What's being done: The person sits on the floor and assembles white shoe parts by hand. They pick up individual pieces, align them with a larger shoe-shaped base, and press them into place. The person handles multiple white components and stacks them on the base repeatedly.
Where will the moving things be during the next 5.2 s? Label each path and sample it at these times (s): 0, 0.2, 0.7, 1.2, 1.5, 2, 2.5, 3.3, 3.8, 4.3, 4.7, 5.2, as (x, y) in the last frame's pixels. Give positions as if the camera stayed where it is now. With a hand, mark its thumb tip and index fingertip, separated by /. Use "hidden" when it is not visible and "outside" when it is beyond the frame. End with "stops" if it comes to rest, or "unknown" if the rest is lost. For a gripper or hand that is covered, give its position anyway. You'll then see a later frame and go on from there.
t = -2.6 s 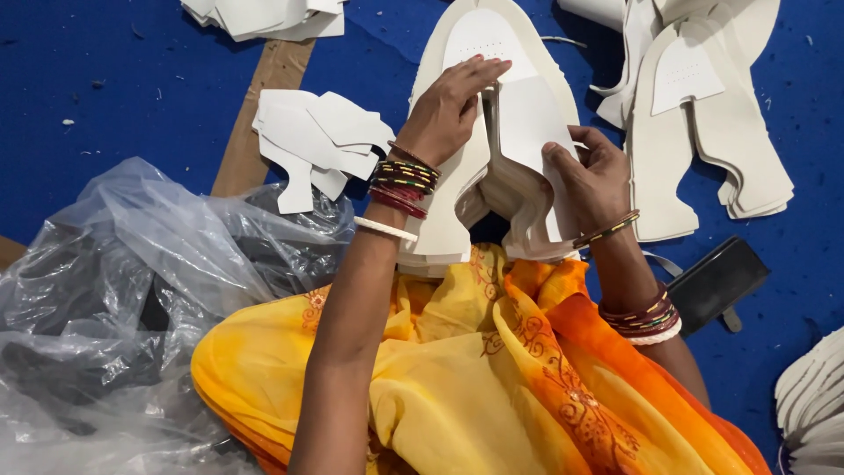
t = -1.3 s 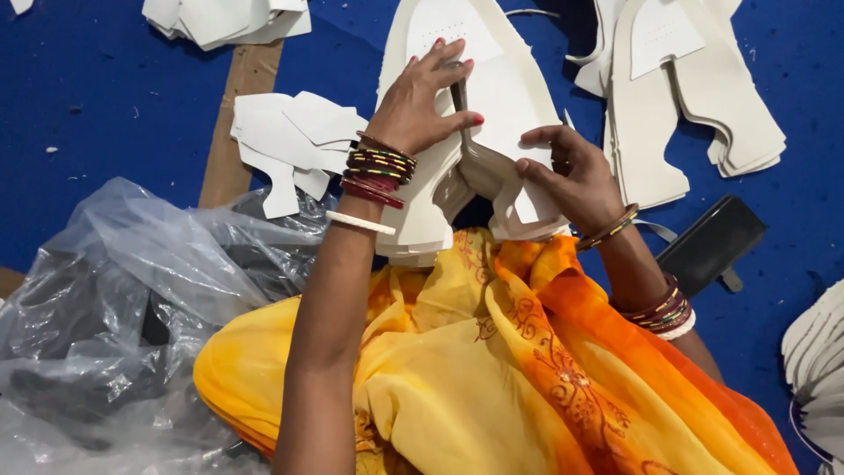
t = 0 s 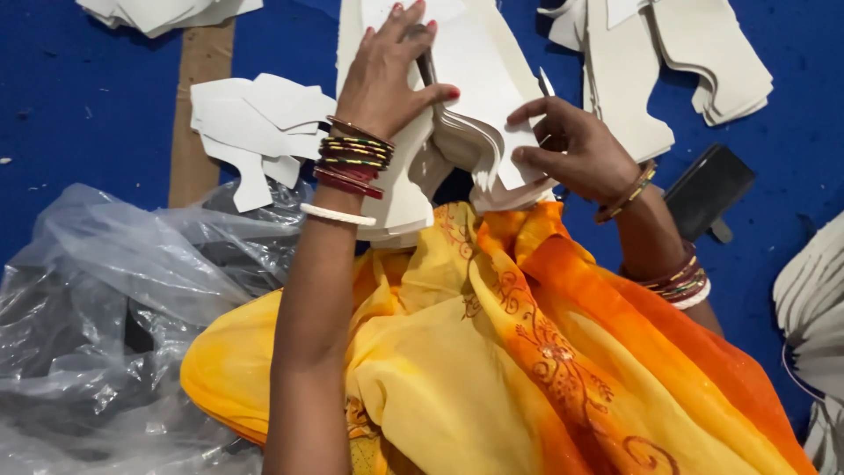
white shoe side panel: (485, 84) (488, 84) (487, 88) (464, 62) stops
white shoe side panel: (287, 102) (287, 102) (287, 102) (287, 102) (287, 102) (287, 102) (267, 87) (393, 131) (334, 91) (372, 99) (380, 99) (380, 102)
left hand: (456, 100)/(433, 27) (456, 96)/(434, 26) (457, 97)/(437, 25) (449, 57)/outside (515, 76)/(475, 6) (363, 8)/outside (324, 120)/(300, 68) (318, 192)/(293, 128) (320, 103)/(293, 48) (359, 112)/(344, 76) (376, 122)/(356, 83) (374, 121)/(354, 84)
right hand: (519, 153)/(517, 122) (528, 165)/(520, 139) (524, 166)/(521, 139) (428, 160)/(454, 75) (450, 192)/(503, 109) (430, 119)/(443, 42) (412, 120)/(436, 31) (368, 83)/(353, 70) (397, 37)/outside (401, 37)/outside stops

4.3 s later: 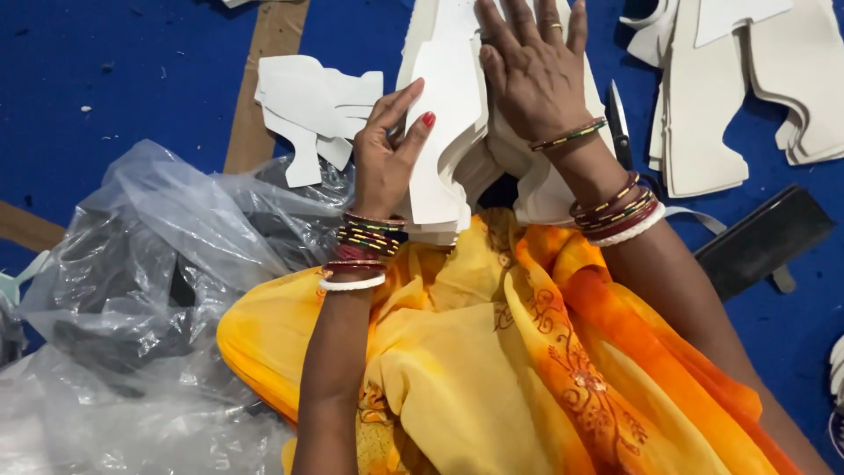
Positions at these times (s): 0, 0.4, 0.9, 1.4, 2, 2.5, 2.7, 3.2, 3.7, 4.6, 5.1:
cream shoe upper with white toe patch: (732, 33) (732, 33) (732, 33) (732, 33) (732, 33) (732, 33) (732, 33) (732, 33) (732, 33) (843, 66) (494, 125)
left hand: (432, 121)/(422, 82) (446, 132)/(432, 90) (444, 130)/(430, 90) (450, 136)/(436, 93) (442, 198)/(436, 170) (439, 197)/(430, 181) (441, 199)/(430, 180) (500, 199)/(457, 118) (511, 220)/(466, 126) (491, 182)/(487, 135) (453, 173)/(456, 148)
right hand: (487, 49)/outside (488, 57)/(484, 1) (487, 54)/outside (493, 57)/(490, 1) (476, 65)/(460, 20) (479, 74)/(460, 37) (480, 75)/(460, 39) unknown

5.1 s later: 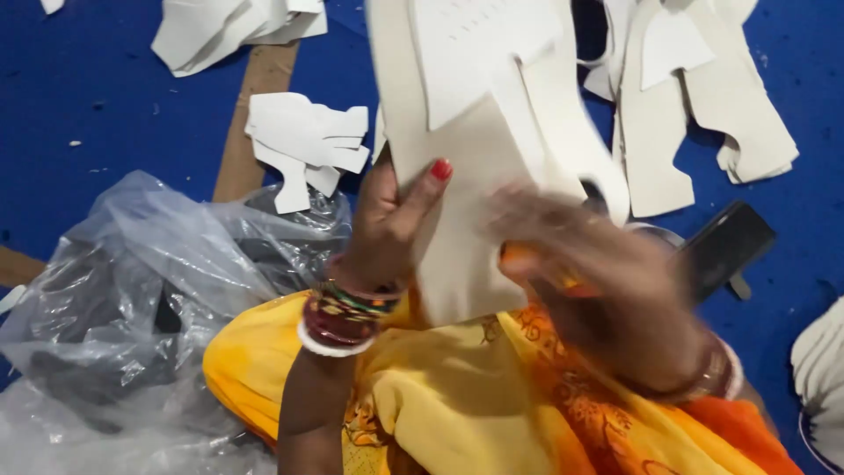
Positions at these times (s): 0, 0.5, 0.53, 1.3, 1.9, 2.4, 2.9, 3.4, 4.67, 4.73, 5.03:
cream shoe upper with white toe patch: (485, 132) (442, 94) (444, 94) (439, 124) stops
white shoe side panel: (297, 128) (297, 128) (297, 128) (298, 114) (261, 76) (546, 107) (501, 127) (497, 120) (498, 130) stops
left hand: (441, 192)/(442, 172) (389, 108)/(368, 79) (390, 115)/(366, 86) (326, 129)/(262, 135) (285, 93)/(230, 70) (433, 90)/(433, 56) (437, 85)/(448, 71) (435, 92)/(454, 75) unknown
right hand: (517, 259)/(517, 210) (518, 98)/(531, 75) (521, 103)/(539, 74) (433, 108)/(423, 56) (425, 135)/(409, 58) (542, 117)/(541, 110) (486, 131)/(502, 102) (489, 131)/(513, 87) (531, 207)/(522, 181) stops

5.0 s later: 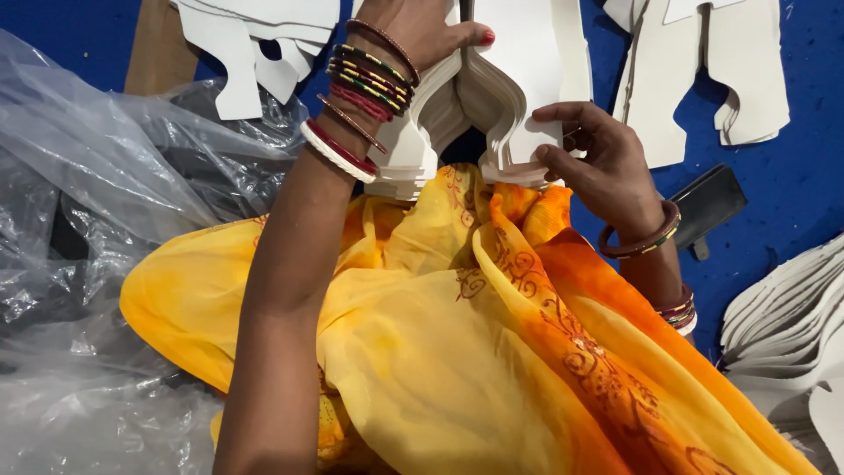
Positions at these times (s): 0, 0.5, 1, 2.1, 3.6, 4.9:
white shoe side panel: (518, 53) (519, 47) (515, 28) (515, 28) hidden hidden
white shoe side panel: (256, 9) (256, 9) (256, 9) outside (432, 70) (434, 54)
left hand: (488, 33)/(446, 10) (492, 50)/outside (486, 40)/outside (241, 37)/(190, 25) (406, 80)/(397, 33) (413, 50)/outside
right hand: (539, 152)/(538, 118) (513, 118)/(560, 59) (517, 99)/(571, 19) (485, 35)/outside (498, 44)/outside (497, 52)/outside

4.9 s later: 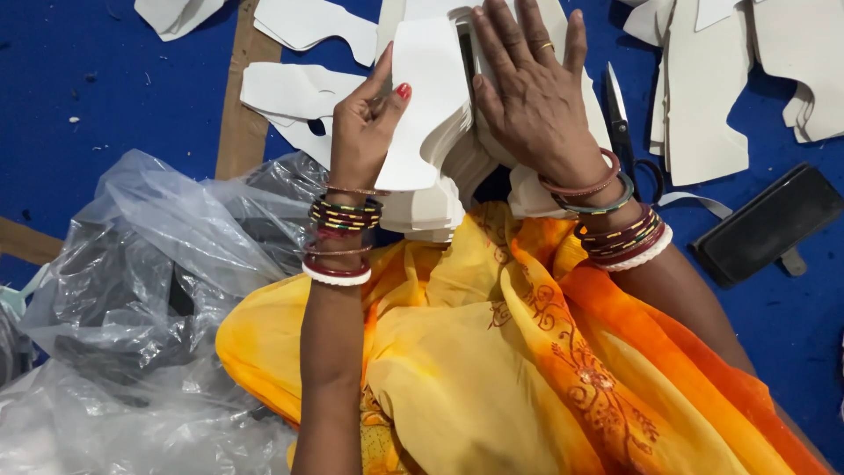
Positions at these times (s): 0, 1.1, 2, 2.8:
white shoe side panel: (425, 95) (428, 102) (402, 103) (405, 109)
left hand: (409, 94)/(392, 49) (411, 104)/(390, 60) (411, 175)/(406, 118) (416, 174)/(407, 153)
right hand: (480, 79)/(479, 11) (477, 79)/(479, 11) (444, 56)/(452, 46) (449, 63)/(452, 64)

